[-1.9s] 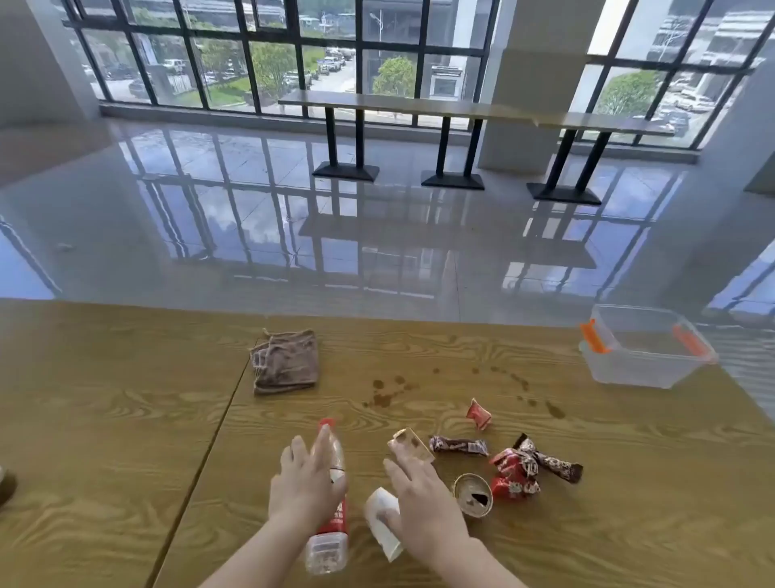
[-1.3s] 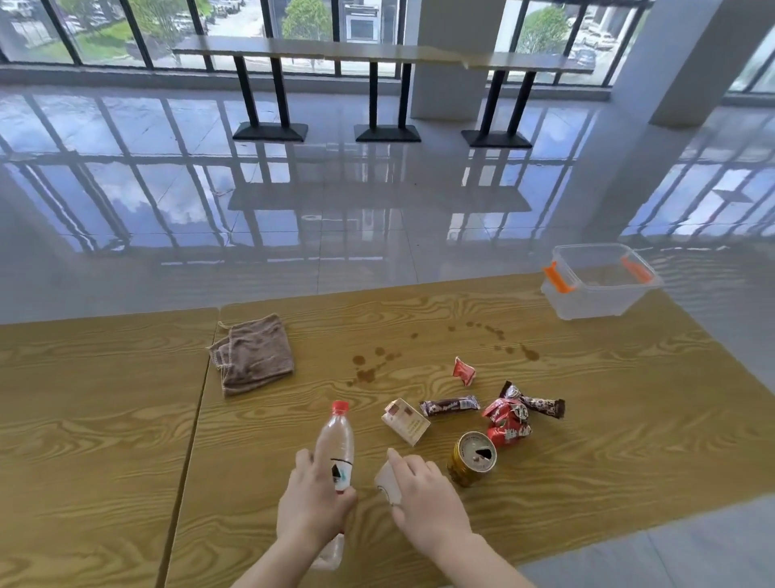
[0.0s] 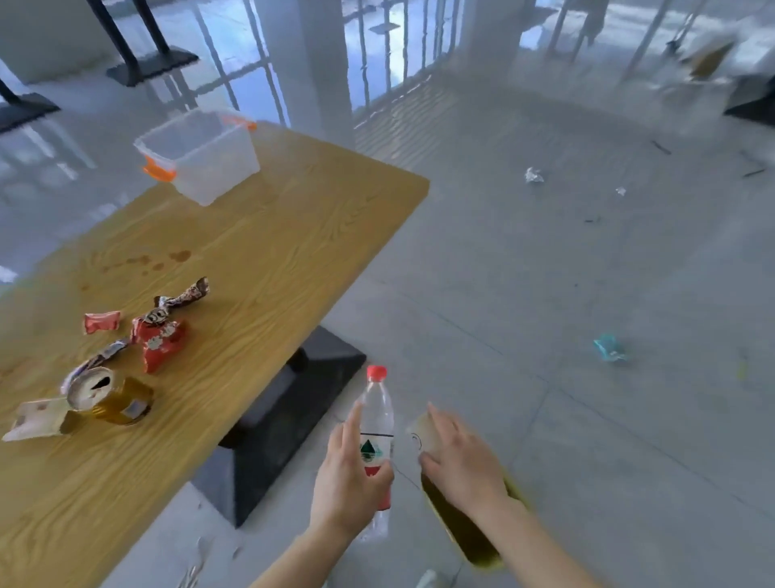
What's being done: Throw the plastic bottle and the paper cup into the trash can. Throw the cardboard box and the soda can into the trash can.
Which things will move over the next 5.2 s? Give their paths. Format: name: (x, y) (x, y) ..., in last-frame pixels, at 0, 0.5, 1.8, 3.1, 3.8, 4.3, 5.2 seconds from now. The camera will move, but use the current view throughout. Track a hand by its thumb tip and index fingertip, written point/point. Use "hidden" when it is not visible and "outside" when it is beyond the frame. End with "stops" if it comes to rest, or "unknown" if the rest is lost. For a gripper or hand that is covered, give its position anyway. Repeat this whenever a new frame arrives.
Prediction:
clear plastic bottle with red cap: (374, 451) (445, 514) (459, 509) stops
white paper cup: (425, 434) (494, 494) hidden hidden hidden hidden hidden
small beige cardboard box: (39, 419) (39, 419) (39, 419) (39, 419) (39, 419) (54, 413) (163, 365)
gold soda can: (111, 396) (111, 396) (111, 396) (111, 396) (111, 396) (118, 397) (238, 363)
left hand: (389, 454)/(359, 396) (463, 502)/(450, 470) (466, 480)/(465, 450) (171, 446)/(127, 392) (37, 433)/(8, 393) (64, 427)/(50, 402) (148, 394)/(142, 344)
right hand: (420, 448)/(432, 401) (489, 498)/(507, 473) (488, 487)/(502, 467) (235, 395)/(239, 340) (71, 422)/(79, 355) (96, 415)/(89, 371) (197, 382)/(206, 329)

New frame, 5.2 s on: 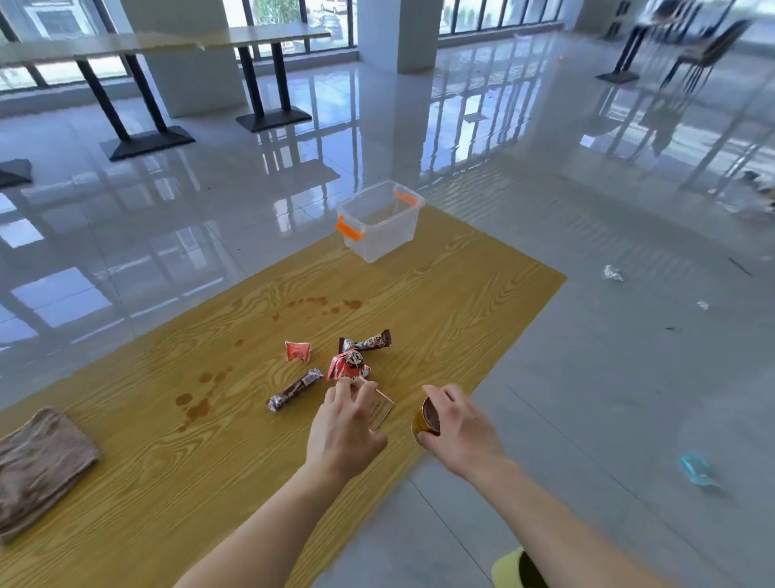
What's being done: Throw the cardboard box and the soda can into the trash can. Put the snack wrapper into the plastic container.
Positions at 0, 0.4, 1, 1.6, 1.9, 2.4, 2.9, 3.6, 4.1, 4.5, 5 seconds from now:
small beige cardboard box: (377, 407) (513, 453) (588, 577) outside outside (533, 587) (523, 583) (523, 583) hidden hidden hidden
gold soda can: (427, 418) (557, 474) outside outside outside outside outside outside hidden hidden hidden
left hand: (378, 434)/(373, 387) (530, 484)/(525, 433) outside/(612, 556) outside/(571, 582) outside/(571, 578) outside/(571, 563) (589, 557)/(591, 525) (599, 498)/(597, 448) (528, 441)/(521, 389) (430, 385)/(418, 339) (376, 300)/(366, 262)
right hand: (417, 432)/(425, 385) (564, 491)/(575, 447) outside outside outside outside/(604, 587) (618, 582)/(627, 563) (645, 496)/(649, 459) (575, 430)/(576, 391) (488, 364)/(491, 324) (432, 283)/(439, 256)

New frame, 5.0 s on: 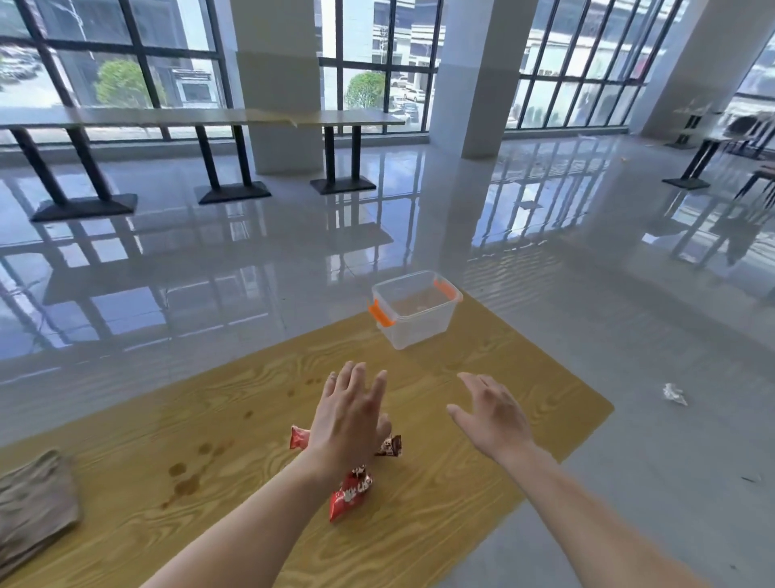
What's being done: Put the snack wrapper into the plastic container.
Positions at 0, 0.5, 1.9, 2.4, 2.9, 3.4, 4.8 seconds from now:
clear plastic container with orange latches: (415, 309) (415, 309) (375, 313) (275, 386) (130, 584) outside outside
brown and white patterned snack wrapper: (389, 446) (389, 446) (389, 446) (389, 446) (389, 446) (389, 446) (363, 447)
left hand: (386, 411)/(383, 367) (403, 324)/(393, 300) (348, 331)/(339, 309) (238, 438)/(206, 408) outside outside (374, 481)/(336, 450)
right hand: (450, 403)/(463, 371) (448, 313)/(453, 292) (406, 281)/(399, 277) (313, 338)/(300, 326) (196, 480)/(158, 461) (191, 527)/(149, 498) (378, 454)/(347, 436)

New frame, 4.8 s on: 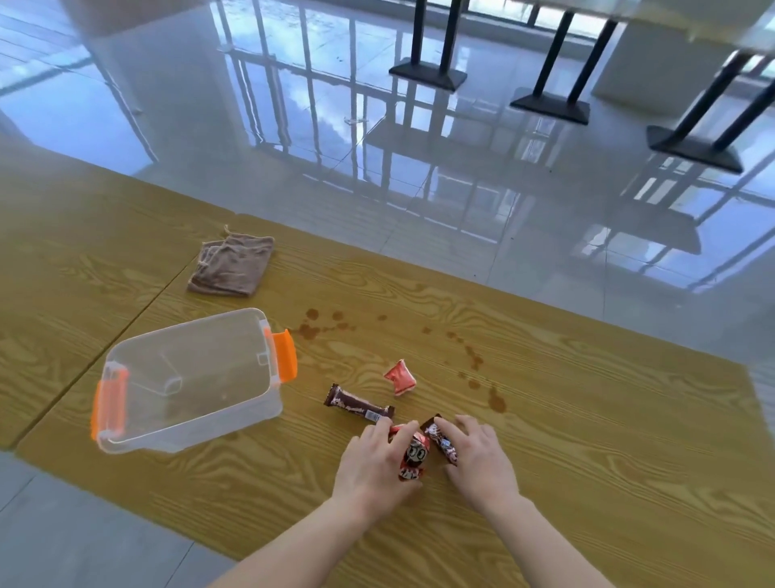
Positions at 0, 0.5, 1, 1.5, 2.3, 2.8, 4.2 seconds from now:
large red snack wrapper: (412, 452) (407, 450) (349, 384) (224, 351) (211, 366) hidden (210, 395)
brown and white patterned snack wrapper: (441, 440) (440, 428) (389, 369) (278, 331) (236, 359) (256, 383) (256, 383)
dark brown snack bar wrapper: (358, 405) (358, 405) (358, 405) (358, 405) hidden hidden (377, 406)
left hand: (420, 481)/(414, 418) (406, 481)/(407, 421) (350, 415)/(339, 357) (221, 379)/(200, 324) (200, 382)/(187, 341) (216, 369)/(206, 327) (358, 395)/(362, 396)
right hand: (449, 462)/(437, 415) (452, 437)/(440, 428) (389, 377)/(382, 363) (274, 338)/(260, 323) (226, 349)/(223, 344) (250, 342)/(237, 329) (401, 378)/(389, 368)

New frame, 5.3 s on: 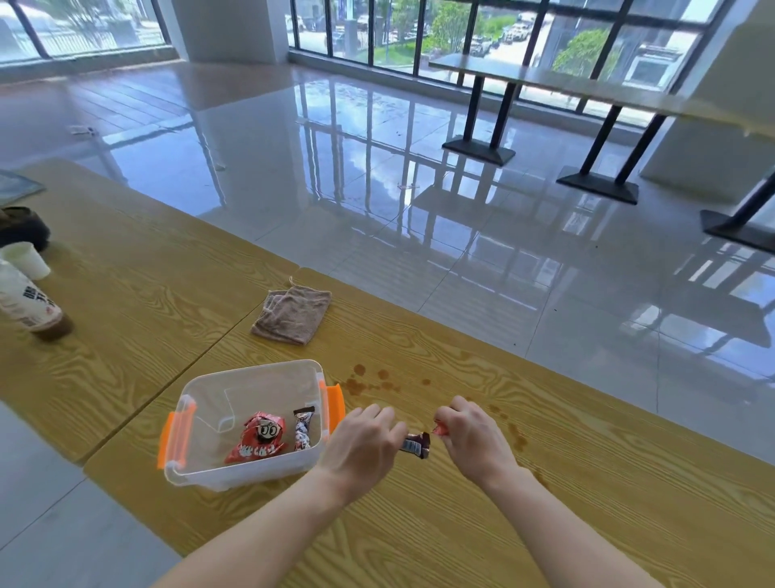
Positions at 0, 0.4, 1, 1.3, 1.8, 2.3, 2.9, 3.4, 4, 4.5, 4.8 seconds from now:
clear plastic container with orange latches: (249, 424) (249, 424) (249, 424) (249, 424) (249, 424) (249, 424) (255, 420) (331, 408) (525, 432) (679, 458) (709, 452)
large red snack wrapper: (259, 438) (259, 438) (259, 438) (259, 438) (259, 438) (259, 438) (255, 428) (325, 414) (509, 435) (660, 457) (692, 451)
brown and white patterned snack wrapper: (303, 428) (303, 428) (303, 428) (303, 428) (303, 428) (303, 428) (300, 430) (369, 427) (559, 467) (725, 495) (762, 487)
dark brown snack bar wrapper: (412, 445) (329, 412) (219, 428) (210, 423) (173, 446) (173, 446) (181, 439) (273, 420) (500, 429) (670, 444) (701, 439)
small red candy wrapper: (440, 430) (391, 396) (285, 404) (274, 415) (280, 419) (280, 419) (280, 419) (353, 412) (553, 448) (719, 475) (753, 467)
left hand: (380, 444)/(384, 451) (304, 420)/(312, 414) (207, 455)/(220, 446) (205, 447)/(217, 444) (213, 440)/(218, 435) (182, 447)/(187, 408) (178, 429)/(179, 416) (255, 399)/(262, 385) (459, 388)/(469, 381) (616, 412)/(635, 407) (644, 413)/(672, 409)
right hand: (441, 423)/(443, 427) (388, 391)/(393, 390) (300, 396)/(290, 400) (291, 403)/(280, 410) (296, 397)/(277, 389) (316, 394)/(303, 375) (322, 401)/(315, 387) (395, 407)/(394, 386) (605, 459)/(611, 446) outside outside

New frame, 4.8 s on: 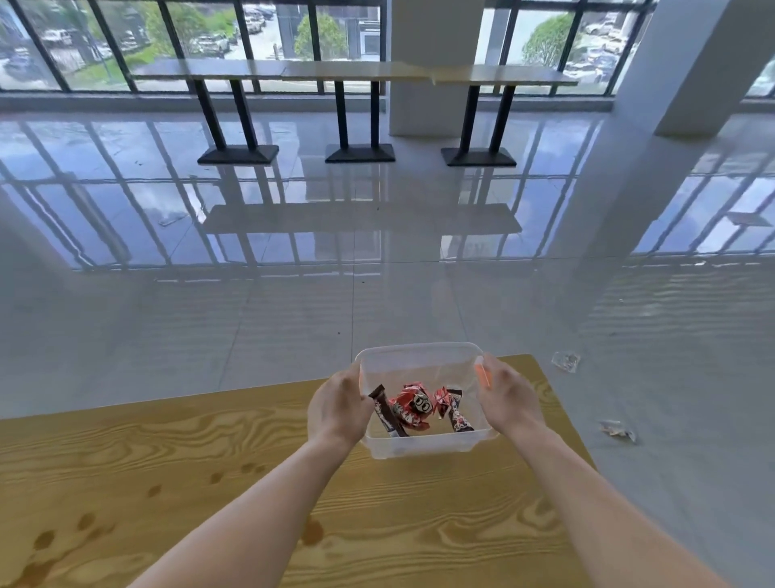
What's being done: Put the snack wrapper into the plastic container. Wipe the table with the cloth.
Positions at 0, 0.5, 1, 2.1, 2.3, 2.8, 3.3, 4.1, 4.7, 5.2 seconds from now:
brown folded cloth: outside outside outside outside outside outside (20, 519) outside outside outside
left hand: (354, 403)/(364, 391) (365, 397)/(370, 388) (371, 390)/(353, 350) outside outside outside outside outside outside/(91, 562) outside/(98, 559)
right hand: (487, 364)/(483, 373) (486, 373)/(483, 379) (450, 389)/(455, 361) (78, 517)/(104, 453) outside/(11, 498) outside outside outside outside/(186, 587) outside

